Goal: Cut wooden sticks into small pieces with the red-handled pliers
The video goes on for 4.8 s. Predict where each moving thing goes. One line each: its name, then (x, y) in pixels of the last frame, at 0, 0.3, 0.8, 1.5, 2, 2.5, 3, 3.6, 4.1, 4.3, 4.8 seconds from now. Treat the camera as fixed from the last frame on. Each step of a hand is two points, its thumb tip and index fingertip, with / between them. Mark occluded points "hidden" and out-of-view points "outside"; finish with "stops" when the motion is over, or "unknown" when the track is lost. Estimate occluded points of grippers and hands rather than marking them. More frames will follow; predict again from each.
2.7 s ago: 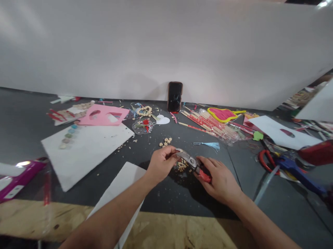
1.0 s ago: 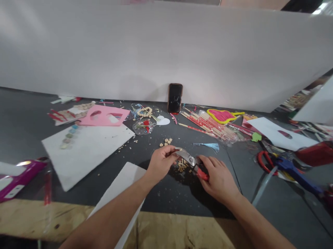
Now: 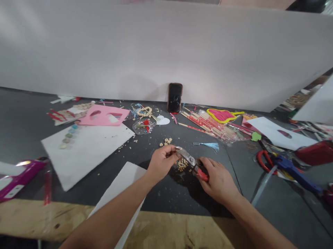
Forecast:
left hand: (180, 153)/(182, 154) (178, 155)/(181, 157) (180, 156)/(182, 160) (180, 154)/(181, 158) (180, 155)/(182, 158) (180, 154)/(182, 156) (181, 156)/(182, 160) (179, 154)/(181, 157) (180, 158)/(184, 160) stops

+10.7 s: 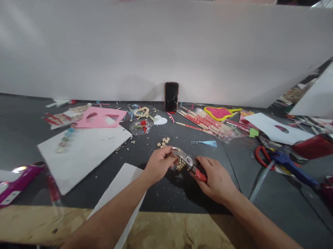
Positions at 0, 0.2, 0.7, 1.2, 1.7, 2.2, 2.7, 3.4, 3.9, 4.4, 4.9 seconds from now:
right hand: (196, 173)/(194, 163) (194, 171)/(193, 160) (195, 172)/(192, 158) (198, 174)/(195, 164) (194, 172)/(192, 157) (195, 171)/(193, 160) (196, 172)/(194, 161) (196, 173)/(192, 157) (197, 174)/(195, 164) (195, 172)/(192, 155) (198, 175)/(194, 162)

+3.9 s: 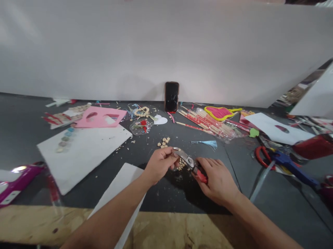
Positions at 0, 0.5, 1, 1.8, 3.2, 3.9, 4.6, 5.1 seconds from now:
right hand: (197, 174)/(195, 164) (196, 172)/(193, 155) (198, 175)/(195, 162) (194, 172)/(193, 156) (197, 173)/(194, 161) (194, 172)/(193, 157) stops

